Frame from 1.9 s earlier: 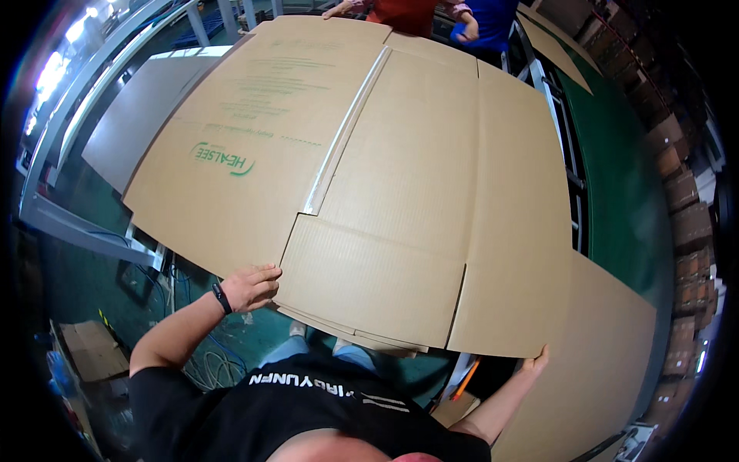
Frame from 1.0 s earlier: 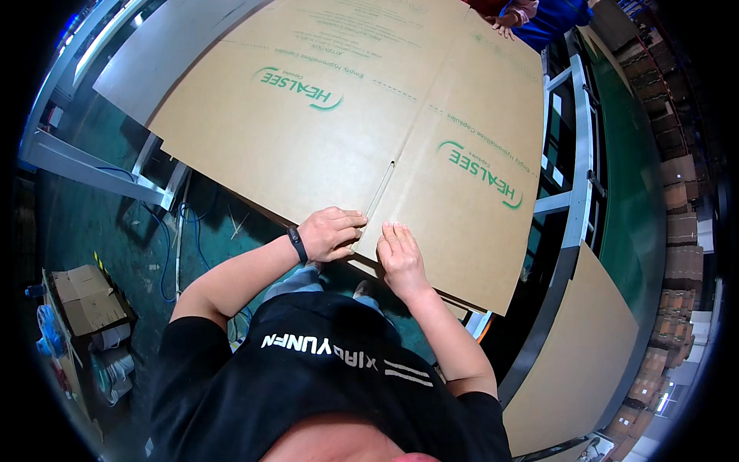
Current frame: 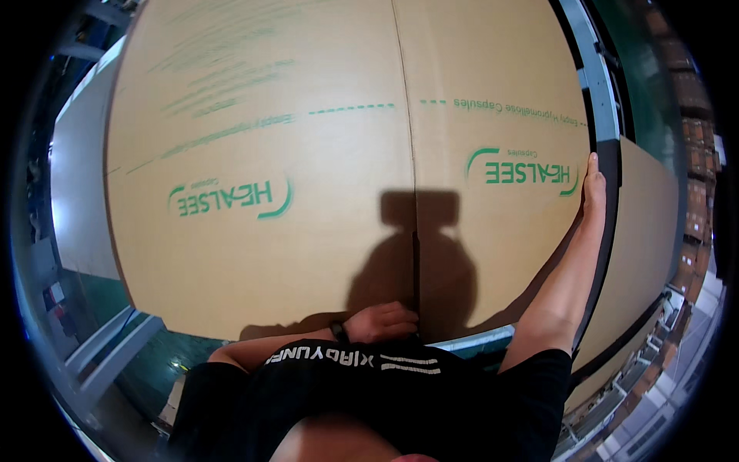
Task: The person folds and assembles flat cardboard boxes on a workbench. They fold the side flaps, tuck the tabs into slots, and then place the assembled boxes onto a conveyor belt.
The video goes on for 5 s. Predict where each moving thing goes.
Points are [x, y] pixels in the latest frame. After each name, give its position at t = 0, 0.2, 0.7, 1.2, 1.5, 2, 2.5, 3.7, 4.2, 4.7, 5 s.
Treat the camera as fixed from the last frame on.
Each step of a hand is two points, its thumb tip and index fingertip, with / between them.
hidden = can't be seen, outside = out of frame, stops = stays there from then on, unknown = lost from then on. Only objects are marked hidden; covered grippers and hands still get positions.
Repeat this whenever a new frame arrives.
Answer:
HEALSEE printed cardboard box: [352, 150] [360, 151] [358, 177] [453, 326] [374, 372] outside [598, 265] [683, 363] stops
HEALSEE printed cardboard box: hidden hidden hidden hidden hidden [630, 367] [630, 367] [642, 294] [667, 366] [673, 260] [674, 252]
left hand: [401, 337]/[415, 329] [398, 347]/[412, 336] [421, 340]/[430, 304] [404, 324]/[416, 294] [386, 321]/[397, 296] [297, 316]/[302, 291] [382, 288]/[396, 267] [543, 319]/[548, 318] [604, 280]/[603, 279] [611, 254]/[610, 242] [624, 258]/[623, 246]
right hand: [592, 153]/[580, 165] [594, 155]/[587, 170] [580, 144]/[570, 152] [566, 181]/[562, 172] [570, 195]/[564, 183] [493, 205]/[506, 191] [577, 289]/[586, 283] [573, 367]/[571, 363] unknown

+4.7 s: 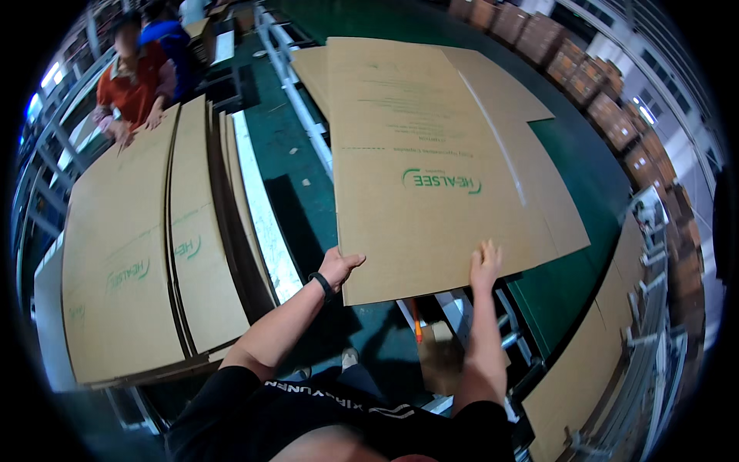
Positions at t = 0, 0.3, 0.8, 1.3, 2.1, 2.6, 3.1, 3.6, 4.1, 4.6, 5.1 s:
HEALSEE printed cardboard box: [445, 167] [376, 164] hidden [61, 343] [95, 308] hidden hidden [62, 311] [45, 307] [54, 308] [114, 281]
left hand: [360, 257]/[361, 247] [290, 251]/[293, 241] [76, 379]/[78, 356] [111, 399]/[101, 381] [146, 381]/[143, 370] [147, 382]/[146, 377] [148, 380]/[142, 379] [143, 378]/[134, 361] [134, 389]/[124, 372] [131, 390]/[122, 372] [137, 363]/[131, 348]
right hand: [475, 250]/[487, 238] [471, 260]/[466, 258] [298, 367]/[302, 341] [139, 403]/[143, 407] [385, 237]/[391, 228] [154, 366]/[136, 357] [165, 370]/[145, 359] [213, 290]/[223, 265] [193, 318]/[212, 293] [175, 315]/[190, 291] [350, 314]/[368, 298]

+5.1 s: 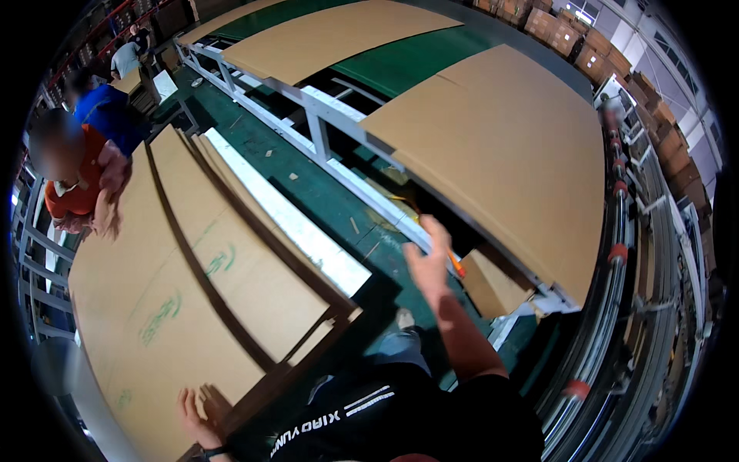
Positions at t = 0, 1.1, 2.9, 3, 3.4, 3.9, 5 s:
HEALSEE printed cardboard box: [156, 312] [103, 247] hidden hidden hidden hidden hidden
HEALSEE printed cardboard box: [508, 162] outside [127, 417] [133, 400] [132, 390] [156, 326] [112, 392]
left hand: [207, 406]/[195, 392] [399, 234]/[390, 233] unknown
right hand: [414, 248]/[426, 225] outside [250, 432]/[242, 430] [236, 442]/[237, 442] [283, 400]/[278, 397] [427, 175]/[422, 172] [225, 411]/[206, 406]

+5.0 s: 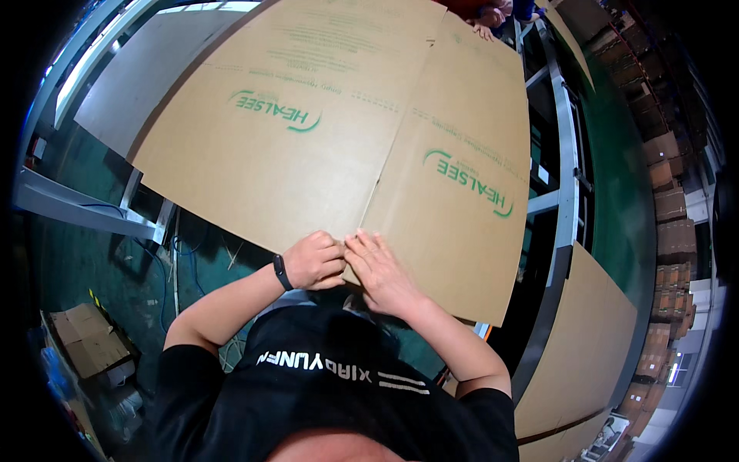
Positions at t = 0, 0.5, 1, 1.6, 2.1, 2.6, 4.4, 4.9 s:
HEALSEE printed cardboard box: [358, 144] [358, 150] [358, 155] [363, 138] [380, 139] [395, 150] [334, 107] [389, 119]
HEALSEE printed cardboard box: hidden hidden hidden [616, 333] [616, 333] [616, 333] [633, 227] [633, 213]
left hand: [343, 280]/[341, 264] [342, 280]/[333, 255] [347, 278]/[349, 245] [344, 282]/[358, 257] [335, 278]/[355, 254] [318, 273]/[333, 244] [237, 291]/[233, 272] [407, 292]/[397, 264]
right hand: [360, 280]/[354, 256] [357, 291]/[365, 280] [349, 280]/[351, 259] [494, 294]/[503, 289] [490, 293]/[498, 284] [486, 293]/[500, 272] [570, 214]/[561, 220] [593, 229]/[593, 229]

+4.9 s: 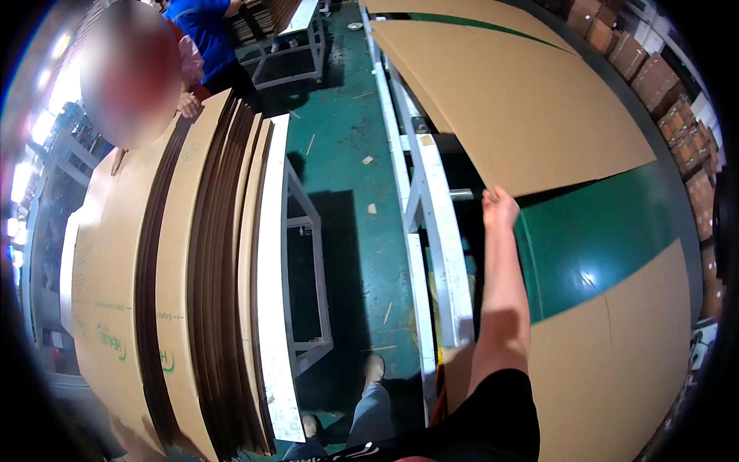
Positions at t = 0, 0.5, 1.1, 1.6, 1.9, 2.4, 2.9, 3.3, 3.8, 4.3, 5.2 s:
HEALSEE printed cardboard box: [520, 104] [688, 236] hidden hidden hidden hidden [102, 394] hidden hidden hidden hidden
left hand: [129, 423]/[112, 408] [241, 411]/[259, 412] [424, 428]/[475, 418] [427, 402]/[428, 382] outside/[337, 433] [60, 371]/[67, 364] [105, 409]/[106, 396] [108, 410]/[98, 396] [130, 414]/[127, 409] [130, 415]/[126, 411] [130, 414]/[119, 401]

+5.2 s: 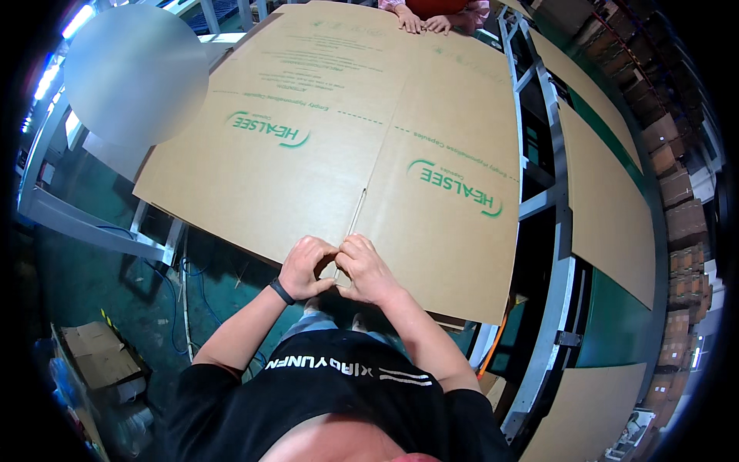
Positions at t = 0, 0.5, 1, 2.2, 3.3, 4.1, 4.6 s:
HEALSEE printed cardboard box: [352, 150] [404, 161] [423, 176] [329, 147] [431, 181] [547, 264] [547, 264]
HEALSEE printed cardboard box: hidden hidden hidden hidden [591, 419] [574, 399] [622, 366]
left hand: [334, 278]/[336, 253] [327, 278]/[346, 250] [322, 277]/[337, 249] [331, 274]/[344, 251] [276, 234]/[283, 221] [479, 381]/[488, 377] [467, 372]/[478, 367]
right hand: [340, 282]/[344, 266] [370, 296]/[366, 260] [362, 289]/[361, 253] [507, 234]/[517, 228] [457, 270]/[476, 253] outside [544, 393]/[543, 387]

